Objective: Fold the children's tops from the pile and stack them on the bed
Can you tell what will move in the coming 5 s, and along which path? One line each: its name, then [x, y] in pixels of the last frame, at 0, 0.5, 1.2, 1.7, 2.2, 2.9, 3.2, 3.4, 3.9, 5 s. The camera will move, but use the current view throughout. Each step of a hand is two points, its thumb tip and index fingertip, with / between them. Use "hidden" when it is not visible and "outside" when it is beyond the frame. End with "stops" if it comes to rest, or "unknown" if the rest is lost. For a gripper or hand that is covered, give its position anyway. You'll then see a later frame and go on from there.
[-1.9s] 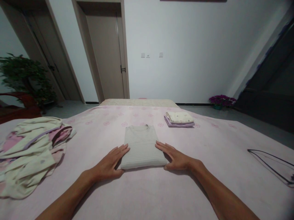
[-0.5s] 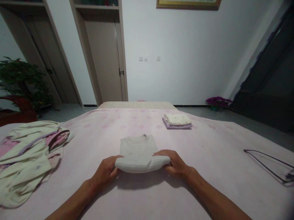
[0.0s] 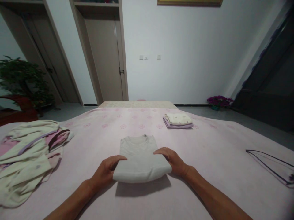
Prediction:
light grey ribbed top: [140, 160] [139, 142] [139, 144] [139, 145] [139, 142] [141, 146] [140, 146] [140, 147] [141, 145] [181, 104]
left hand: [122, 167]/[125, 161] [123, 142]/[121, 138] [136, 143]/[134, 135] [125, 138]/[122, 133] [127, 137]/[126, 136] [115, 146]/[117, 142] [125, 144]/[123, 140] [125, 147]/[125, 145] [128, 158]/[135, 152] [123, 145]/[124, 140]
right hand: [158, 160]/[154, 155] [154, 140]/[154, 144] [141, 140]/[141, 134] [150, 136]/[151, 130] [151, 137]/[153, 137] [167, 146]/[159, 142] [158, 151]/[151, 145] [158, 153]/[150, 149] [152, 159]/[149, 155] [182, 105]/[182, 104]

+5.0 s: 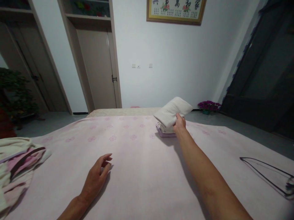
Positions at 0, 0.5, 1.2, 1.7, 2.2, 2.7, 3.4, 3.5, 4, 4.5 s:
light grey ribbed top: [172, 112] [173, 122] stops
left hand: [109, 163]/[111, 156] [111, 165]/[114, 160] [112, 166]/[115, 162] [113, 166]/[117, 165] [105, 169]/[111, 166] [82, 171]/[88, 163] [81, 166]/[84, 158] [79, 165]/[82, 156] outside unknown
right hand: [173, 113]/[173, 111] [173, 123]/[176, 120] [166, 122]/[166, 117] [162, 129]/[161, 125] [147, 170]/[147, 158] [147, 168]/[147, 158] [149, 168]/[148, 159] stops

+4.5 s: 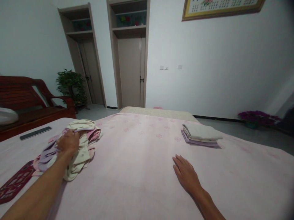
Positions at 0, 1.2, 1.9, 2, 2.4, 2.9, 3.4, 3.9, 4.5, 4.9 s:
cream patterned top with purple collar: hidden [146, 153] [156, 141] [163, 150] [157, 167] [162, 171] [159, 171] [157, 170] [157, 168] [157, 167]
right hand: [175, 166]/[173, 159] [167, 162]/[161, 156] [205, 123]/[203, 124] [214, 119]/[212, 121] [187, 137]/[188, 139] [202, 153]/[202, 156] [212, 155]/[210, 155] [181, 144]/[179, 143] [179, 143]/[177, 143] [174, 142]/[174, 142]

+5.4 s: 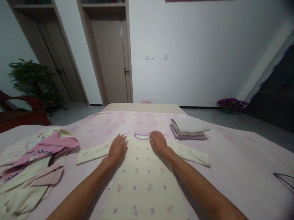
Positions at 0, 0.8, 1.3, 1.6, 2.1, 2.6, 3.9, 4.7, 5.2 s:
cream patterned top with purple collar: [143, 171] [143, 171] [143, 171] [145, 171] [146, 173] [140, 179] stops
left hand: [125, 144]/[126, 138] [130, 174]/[131, 160] [134, 200]/[144, 186] [133, 201]/[144, 186] [134, 204]/[145, 188] [134, 203]/[143, 187] [115, 149]/[117, 143] [104, 156]/[105, 150] [126, 182]/[126, 164]
right hand: [151, 140]/[150, 135] [151, 189]/[150, 168] [184, 164]/[179, 158] [204, 154]/[207, 153] [203, 148]/[202, 144] [151, 146]/[155, 139] [151, 146]/[156, 139] [152, 146]/[155, 139] [149, 154]/[152, 146]

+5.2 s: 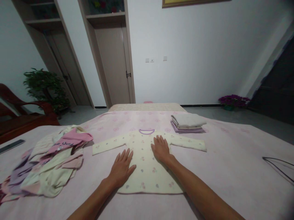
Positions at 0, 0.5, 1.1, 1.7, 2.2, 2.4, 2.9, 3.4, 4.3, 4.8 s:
cream patterned top with purple collar: [147, 159] [147, 159] [147, 159] [147, 159] [147, 159] [146, 159] [147, 159] [148, 161] [156, 159] [154, 162]
left hand: [135, 166]/[133, 153] [127, 158]/[128, 154] [121, 151]/[120, 153] [88, 149]/[84, 145] [97, 149]/[96, 148] [97, 149]/[91, 148] [112, 141]/[110, 141] [127, 166]/[126, 164] [145, 174]/[143, 179] [139, 139]/[139, 142]
right hand: [153, 145]/[155, 139] [153, 152]/[153, 144] [153, 152]/[153, 145] [153, 152]/[153, 145] [153, 152]/[154, 144] [153, 152]/[154, 144] [154, 151]/[150, 147] [150, 156]/[149, 145] [160, 123]/[160, 119] [147, 152]/[140, 150]

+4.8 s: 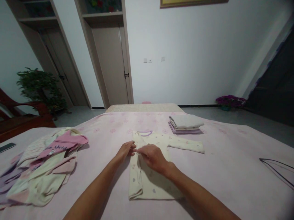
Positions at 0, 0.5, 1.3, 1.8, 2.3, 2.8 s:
cream patterned top with purple collar: [151, 166] [150, 157] [151, 159] [151, 159] [153, 163] [158, 166]
left hand: [135, 142]/[136, 144] [137, 139]/[135, 141] [138, 139]/[134, 135] [138, 142]/[134, 137] [149, 173]/[147, 158] [156, 146]/[157, 144]
right hand: [143, 155]/[137, 153] [141, 171]/[140, 171] [139, 189]/[139, 182] [156, 180]/[150, 174] [200, 147]/[202, 144] [163, 141]/[161, 135]

